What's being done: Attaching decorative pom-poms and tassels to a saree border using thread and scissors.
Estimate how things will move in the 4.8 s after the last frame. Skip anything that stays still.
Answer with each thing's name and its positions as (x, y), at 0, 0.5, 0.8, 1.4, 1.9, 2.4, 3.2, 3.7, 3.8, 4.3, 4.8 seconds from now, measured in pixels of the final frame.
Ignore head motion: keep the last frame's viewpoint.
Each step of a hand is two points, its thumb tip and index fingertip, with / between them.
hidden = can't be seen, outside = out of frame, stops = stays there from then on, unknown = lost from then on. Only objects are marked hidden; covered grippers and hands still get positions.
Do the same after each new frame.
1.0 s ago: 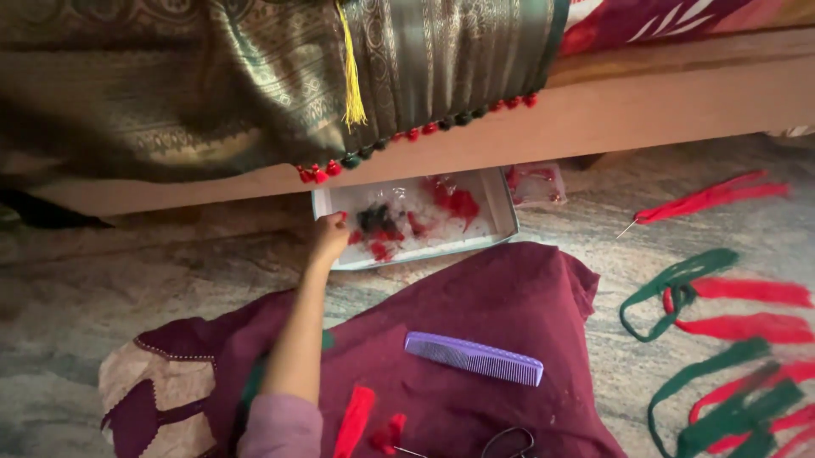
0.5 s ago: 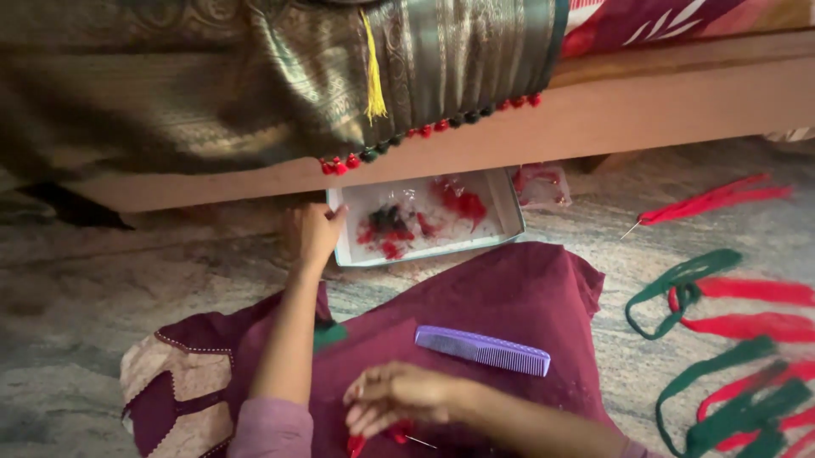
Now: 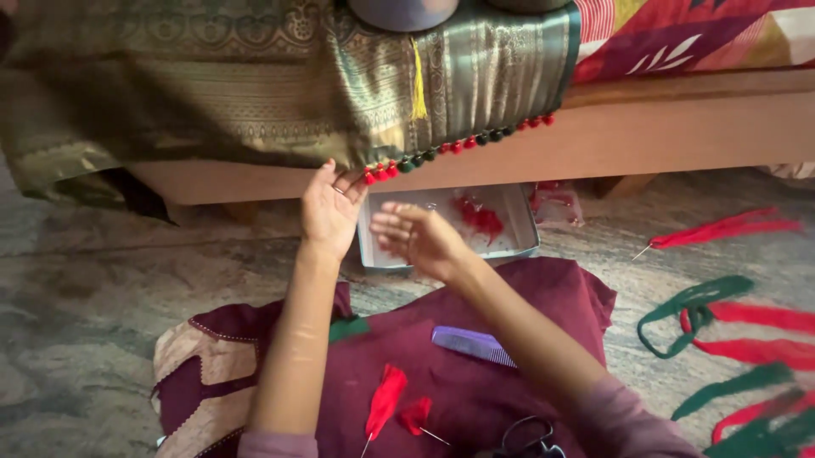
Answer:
left hand: (326, 167)/(336, 163) (367, 185)/(369, 184) (366, 185)/(367, 185) (362, 181)/(365, 179) (385, 179)/(390, 175) (350, 180)/(380, 165) (422, 170)/(423, 173) (378, 189)/(389, 176) (346, 186)/(369, 166) (328, 183)/(363, 173) (371, 188)/(375, 189)
right hand: (397, 211)/(383, 209) (406, 190)/(388, 184) (405, 177)/(393, 178) (396, 179)/(391, 179) (440, 157)/(427, 162) (443, 156)/(434, 162) (461, 156)/(457, 164) (458, 157)/(454, 161) (456, 161)/(450, 166) (475, 158)/(464, 163) (424, 174)/(419, 178)

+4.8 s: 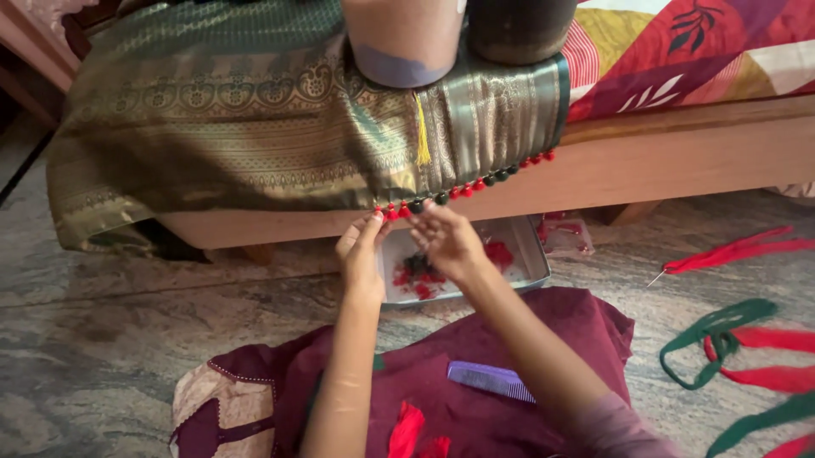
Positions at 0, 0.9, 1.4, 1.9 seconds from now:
left hand: (375, 216)/(379, 216) (378, 214)/(385, 211) (395, 227)/(387, 212) (406, 220)/(407, 217)
right hand: (426, 202)/(422, 206) (433, 212)/(436, 212) (471, 187)/(468, 194) (471, 187)/(466, 193)

